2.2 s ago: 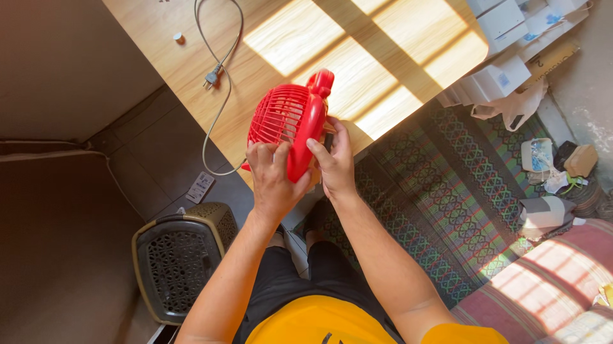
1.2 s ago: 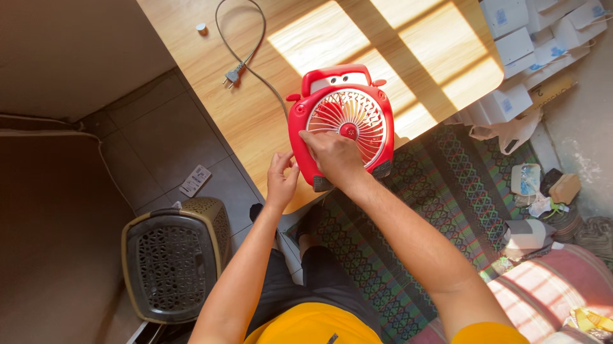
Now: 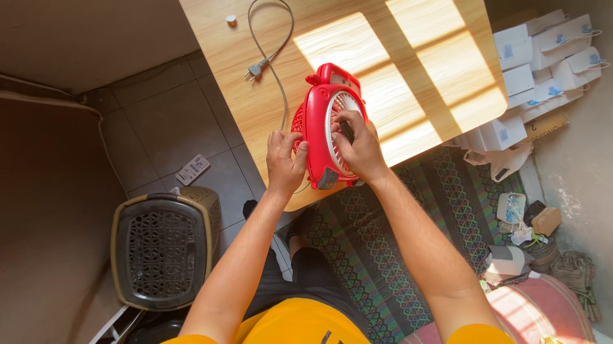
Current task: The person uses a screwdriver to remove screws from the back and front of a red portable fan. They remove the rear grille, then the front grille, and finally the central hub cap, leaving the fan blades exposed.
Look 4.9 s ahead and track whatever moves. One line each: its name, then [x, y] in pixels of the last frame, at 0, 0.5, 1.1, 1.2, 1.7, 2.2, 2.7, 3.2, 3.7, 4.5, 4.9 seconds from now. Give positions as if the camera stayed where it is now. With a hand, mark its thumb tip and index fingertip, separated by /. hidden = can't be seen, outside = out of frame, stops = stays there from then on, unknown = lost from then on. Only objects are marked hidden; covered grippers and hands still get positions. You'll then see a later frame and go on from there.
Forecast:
small black-handled screwdriver: [346, 131] [352, 133] [361, 140] [363, 139] [358, 140] [345, 148] [332, 155] [319, 162] [340, 141] [290, 66] [265, 49]
small white round knob: hidden hidden hidden hidden hidden hidden hidden hidden [236, 123] [245, 67] [244, 46]
red round hub cap: hidden hidden hidden hidden hidden [348, 130] [333, 137] [338, 140] [328, 135] stops
left hand: [308, 141]/[302, 137] [317, 141]/[308, 136] [334, 142]/[321, 140] [334, 142]/[322, 139] [328, 143]/[318, 140] [289, 147]/[287, 139] [274, 126]/[283, 119] [271, 133]/[283, 114] [243, 107]/[243, 106] [240, 63]/[240, 62] [242, 45]/[242, 38]
right hand: [333, 133]/[336, 121] [337, 137]/[342, 116] [335, 156]/[356, 116] [335, 154]/[356, 116] [331, 150]/[351, 125] [302, 168]/[310, 140] [292, 177]/[291, 150] [306, 161]/[310, 141] [328, 139]/[328, 124] [275, 66]/[277, 49] [251, 48]/[253, 37]

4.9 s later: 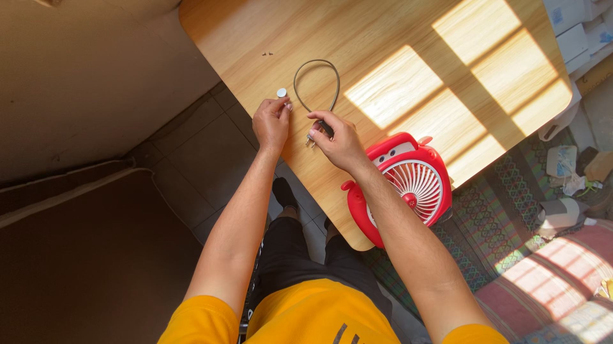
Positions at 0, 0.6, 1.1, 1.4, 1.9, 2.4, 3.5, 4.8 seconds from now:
red portable fan: [400, 191] [400, 191] [394, 201] [384, 205] [385, 208] [386, 206] [393, 206] [393, 206]
small black-handled screwdriver: [325, 128] [390, 158] [435, 181] [420, 186] [413, 155] [418, 139] [438, 198] [330, 159]
red round hub cap: [410, 200] [410, 200] [401, 214] [389, 221] [393, 219] [395, 216] [406, 215] [406, 215]
left hand: [287, 106]/[286, 99] [346, 140]/[343, 131] [359, 157]/[355, 150] [346, 166]/[344, 157] [352, 163]/[346, 154] [348, 168]/[342, 158] [388, 131]/[392, 124] [263, 82]/[261, 84]
right hand: [312, 131]/[310, 117] [381, 159]/[378, 145] [422, 182]/[422, 173] [406, 191]/[406, 179] [409, 155]/[405, 151] [426, 140]/[428, 139] [451, 189]/[444, 185] [324, 141]/[318, 134]

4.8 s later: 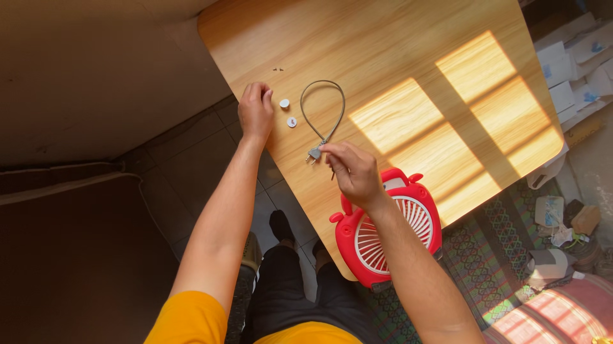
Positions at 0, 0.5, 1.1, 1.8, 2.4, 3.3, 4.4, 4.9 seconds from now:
small black-handled screwdriver: [333, 173] [335, 186] [434, 229] [444, 239] [445, 242] [437, 241] [411, 238] [424, 242]
left hand: [270, 91]/[267, 92] [270, 88]/[269, 84] [319, 196]/[319, 185] [349, 258]/[343, 244] [356, 251]/[354, 237] [351, 236]/[348, 222] [363, 253]/[350, 239] [370, 245]/[353, 234]
right hand: [328, 154]/[322, 147] [336, 170]/[329, 164] [443, 212]/[437, 203] [439, 246]/[433, 227] [438, 247]/[436, 231] [427, 245]/[425, 229] [402, 249]/[410, 235] [410, 249]/[414, 229]

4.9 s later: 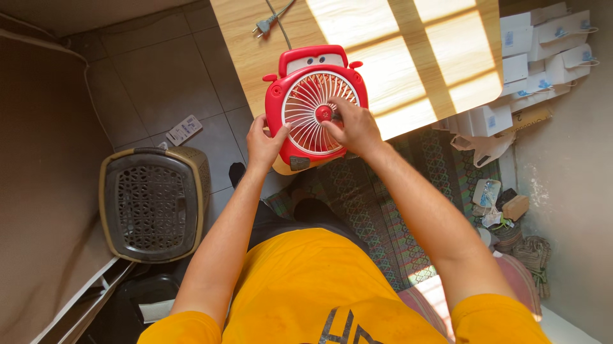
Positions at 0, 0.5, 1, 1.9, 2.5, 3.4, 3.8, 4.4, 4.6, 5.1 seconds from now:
red round hub cap: [324, 114] [334, 121] [334, 113] stops
left hand: [288, 125]/[274, 117] [301, 122]/[283, 113] [300, 119]/[281, 112] [300, 121]/[283, 112] [300, 121]/[282, 112] [298, 122]/[280, 115] stops
right hand: [322, 122]/[329, 101] [330, 126]/[333, 121] [325, 120]/[339, 115] [328, 123]/[339, 112] [325, 121]/[340, 110] [331, 119]/[333, 112] [323, 121]/[345, 118] [337, 119]/[332, 109] [323, 119]/[343, 112] [336, 128]/[328, 125]

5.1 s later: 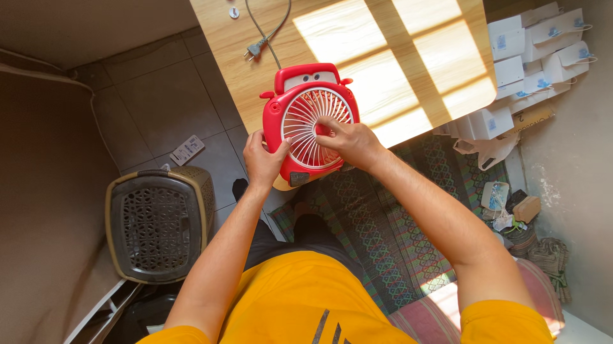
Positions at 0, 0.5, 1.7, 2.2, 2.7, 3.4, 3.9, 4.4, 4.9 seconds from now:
small black-handled screwdriver: hidden hidden hidden [373, 137] [374, 133] [334, 132] [331, 129] [327, 129] [325, 128]
red round hub cap: [323, 129] [321, 123] [364, 124] stops
left hand: [289, 140]/[271, 135] [287, 138]/[272, 136] [278, 132]/[265, 126] [279, 134]/[267, 130] [283, 137]/[272, 133] stops
right hand: [328, 141]/[320, 138] [315, 131]/[315, 119] [360, 130]/[369, 120] [362, 130]/[364, 127] [380, 124]/[366, 126] [329, 138]/[332, 125] [322, 132]/[328, 128] [318, 132]/[327, 133] [321, 131]/[326, 133]

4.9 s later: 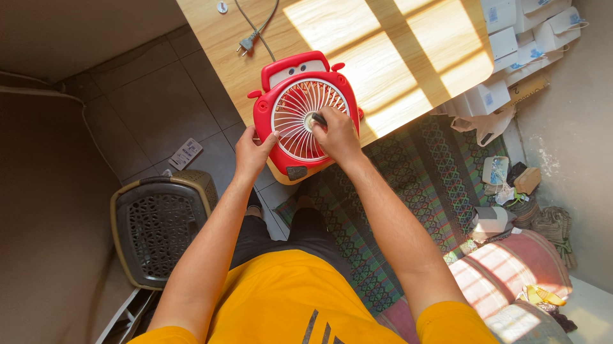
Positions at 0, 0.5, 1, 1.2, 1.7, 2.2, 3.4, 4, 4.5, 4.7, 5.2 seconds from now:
small black-handled screwdriver: [319, 118] [354, 121] [327, 121] [320, 122] [326, 123] [325, 123] [326, 125] [321, 121] hidden hidden hidden
left hand: [278, 133]/[268, 129] [281, 135]/[254, 109] [312, 140]/[307, 116] [310, 141]/[305, 113] [281, 126]/[258, 109] [283, 128]/[259, 111] [282, 127]/[259, 113] [285, 127]/[262, 114] [283, 127]/[262, 115] [283, 127]/[262, 114] [284, 122]/[263, 110]
right hand: [316, 122]/[320, 124] [353, 115]/[346, 121] [316, 120]/[321, 117] [310, 123]/[316, 116] [318, 124]/[323, 116] [319, 126]/[323, 118] [322, 125]/[324, 116] [322, 125]/[318, 118] [327, 115]/[322, 138] [325, 119]/[333, 139] [346, 91]/[336, 97]

